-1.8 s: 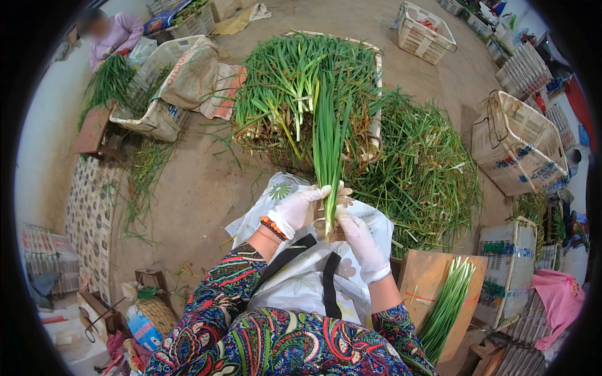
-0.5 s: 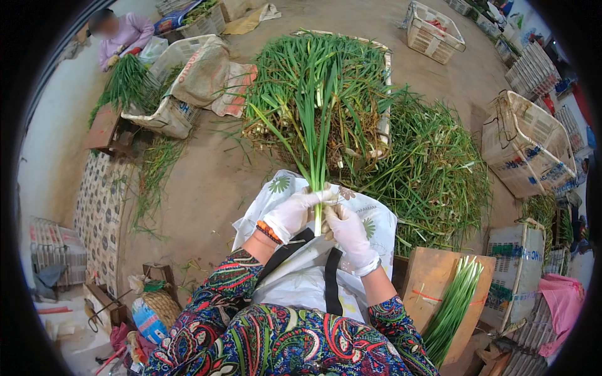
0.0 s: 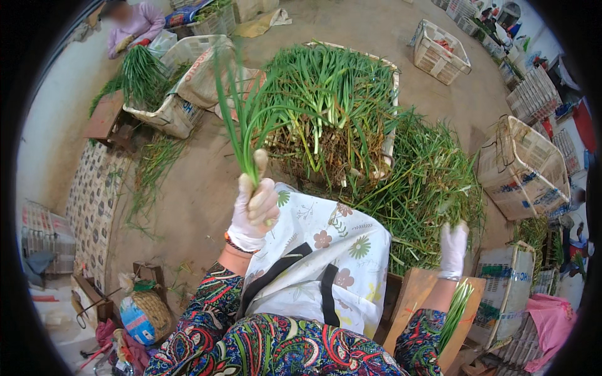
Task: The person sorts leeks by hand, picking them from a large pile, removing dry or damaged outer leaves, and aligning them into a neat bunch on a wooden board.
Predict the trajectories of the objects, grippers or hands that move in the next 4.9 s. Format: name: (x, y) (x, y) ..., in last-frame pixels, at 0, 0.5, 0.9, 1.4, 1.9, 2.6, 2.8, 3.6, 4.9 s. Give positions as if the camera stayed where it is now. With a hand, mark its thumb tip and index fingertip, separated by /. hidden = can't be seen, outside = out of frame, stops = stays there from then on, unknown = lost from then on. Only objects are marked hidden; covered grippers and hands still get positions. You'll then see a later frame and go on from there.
bunch of green leeks: (245, 146) (213, 131) (261, 178) (308, 184) (288, 167) (308, 186) (303, 181) (265, 199) (245, 162)
single green leek: hidden (330, 96) (352, 158) (338, 190) (316, 164) (332, 189) (326, 186) (298, 190) hidden
left hand: (251, 176)/(270, 162) (223, 159)/(226, 164) (290, 203)/(308, 205) (336, 213)/(336, 219) (311, 183)/(322, 183) (333, 218)/(336, 226) (330, 210)/(338, 213) (279, 245)/(287, 244) (263, 194)/(280, 187)
right hand: (450, 222)/(460, 218) (326, 120)/(340, 130) (356, 214)/(353, 224) (336, 229)/(329, 236) (430, 224)/(405, 218) (331, 240)/(326, 245) (349, 235)/(344, 241) (295, 229)/(288, 236) (344, 126)/(335, 144)

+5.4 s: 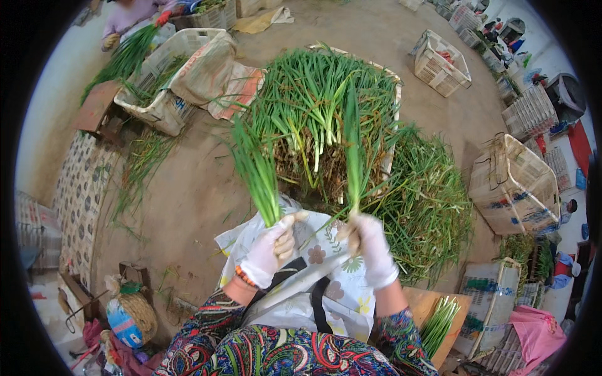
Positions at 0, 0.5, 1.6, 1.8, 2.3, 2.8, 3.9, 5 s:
bunch of green leeks: (262, 183) (300, 195) (299, 201) (294, 203) (287, 200) (214, 172) (269, 200) (290, 180)
single green leek: (354, 164) (331, 212) (327, 207) (309, 209) hidden hidden hidden hidden
handful of untrimmed leeks: hidden hidden hidden hidden hidden hidden (350, 167) (333, 168)
left hand: (287, 218)/(305, 217) (330, 228)/(326, 232) (317, 230)/(326, 225) (317, 232)/(327, 231) (313, 238)/(323, 239) (207, 208)/(218, 204) (293, 228)/(307, 226) (329, 192)/(336, 195)
right hand: (354, 214)/(347, 232) (332, 258)/(322, 260) (328, 247)/(319, 254) (344, 242)/(332, 248) (309, 255)/(303, 264) (336, 237)/(332, 220) (348, 224)/(336, 242) (374, 225)/(363, 229)

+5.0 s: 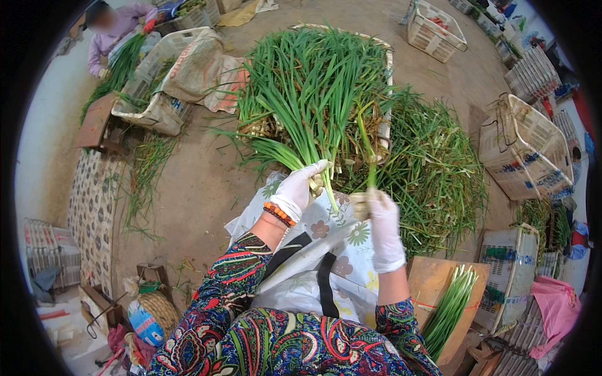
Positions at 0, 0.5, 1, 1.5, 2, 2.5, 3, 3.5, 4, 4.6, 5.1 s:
bunch of green leeks: (280, 154) (273, 158) (261, 174) (225, 170) (260, 176) (279, 177) (278, 176) (215, 146) (213, 158) (266, 168) (253, 165)
handful of untrimmed leeks: (322, 136) (332, 126) (332, 131) stops
single green leek: hidden hidden hidden hidden hidden hidden hidden hidden (318, 97) (310, 171) (286, 169)
left hand: (321, 161)/(329, 164) (306, 172)/(319, 169) (292, 200)/(305, 197) (224, 209)/(248, 202) (285, 204)/(298, 197) (301, 217)/(307, 209) (294, 204)/(309, 201) (212, 174)/(233, 166) (236, 176)/(244, 173) (308, 197)/(310, 193) (283, 172)/(296, 165)
right hand: (371, 190)/(361, 196) (336, 193)/(327, 205) (320, 196)/(324, 196) (333, 88)/(337, 93) (308, 208)/(308, 223) (300, 195)/(306, 206) (335, 200)/(329, 201) (386, 178)/(393, 170) (339, 124)/(334, 146) (316, 226)/(316, 232) (395, 213)/(385, 214)

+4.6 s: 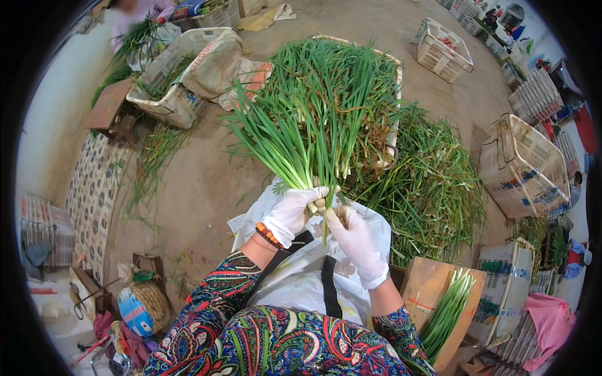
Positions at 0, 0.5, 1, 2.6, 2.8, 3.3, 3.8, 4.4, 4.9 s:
bunch of green leeks: (288, 158) (274, 155) (265, 187) (251, 161) (250, 158) (274, 147) (279, 150) stops
single green leek: (327, 164) (304, 162) (286, 188) hidden hidden hidden hidden hidden hidden
single green leek: hidden hidden hidden (371, 93) (380, 80) (313, 160) (310, 162) (308, 156) (314, 158)
left hand: (323, 188)/(325, 184) (302, 164)/(314, 159) (291, 219)/(296, 212) (257, 186)/(268, 185) (259, 185)/(273, 184) (309, 171)/(318, 168) (312, 172)/(322, 170) (308, 155)/(320, 154) (313, 170)/(322, 166)
right hand: (330, 215)/(328, 223) (401, 211)/(392, 212) (297, 231)/(302, 233) (374, 119)/(364, 135) (382, 111)/(367, 126) (319, 216)/(313, 229) (337, 192)/(338, 198) (330, 193)/(324, 186) (328, 210)/(340, 197)

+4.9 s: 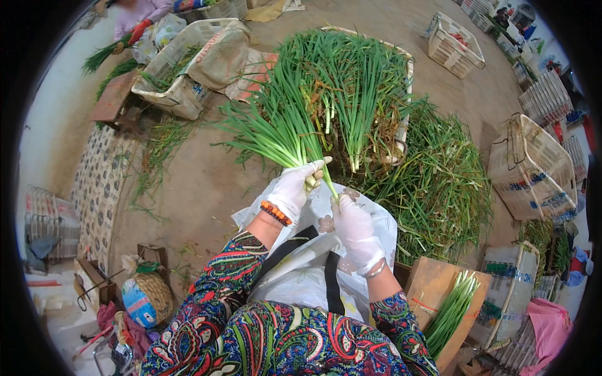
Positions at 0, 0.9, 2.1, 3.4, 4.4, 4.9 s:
bunch of green leeks: (284, 143) (216, 191) (173, 168) (284, 170) (298, 148) (292, 144)
handful of untrimmed leeks: (357, 127) (357, 127) (357, 127) (350, 155) (340, 160) (328, 148)
left hand: (317, 165)/(326, 161) (228, 242)/(243, 235) (182, 211)/(199, 194) (309, 195)/(314, 183) (341, 167)/(340, 169) (336, 151)/(339, 151)
right hand: (331, 206)/(344, 192) (278, 147)/(285, 145) (452, 193)/(464, 190) (360, 199)/(352, 207) (356, 200)/(362, 198) (377, 183)/(368, 182)

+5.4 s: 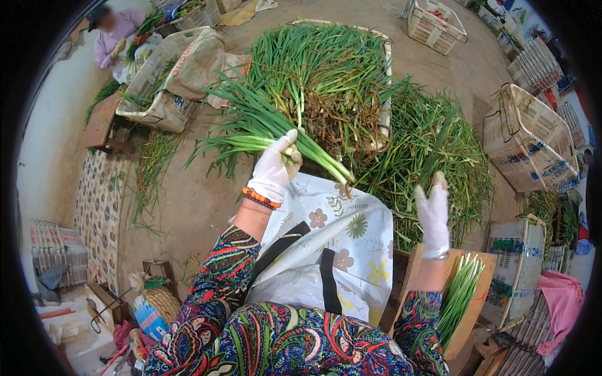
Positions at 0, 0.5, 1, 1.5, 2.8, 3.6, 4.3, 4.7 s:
bunch of green leeks: (250, 142) (262, 148) (264, 142) (253, 142) (279, 153) (218, 190) (260, 235) (232, 273)
handful of untrimmed leeks: (296, 139) (295, 144) (308, 143) (302, 137) hidden hidden hidden hidden
left hand: (292, 130)/(292, 132) (307, 147)/(309, 153) (311, 136)/(310, 139) (290, 126)/(290, 130) (303, 197)/(310, 190) (214, 262)/(219, 251) (209, 313)/(211, 296) (195, 330)/(201, 323)
right hand: (421, 185)/(440, 172) (339, 174)/(338, 177) (392, 176)/(381, 174) (337, 179)/(335, 168) (301, 215)/(304, 213) (412, 134)/(400, 129) (210, 280)/(177, 272) (238, 282)/(201, 250)

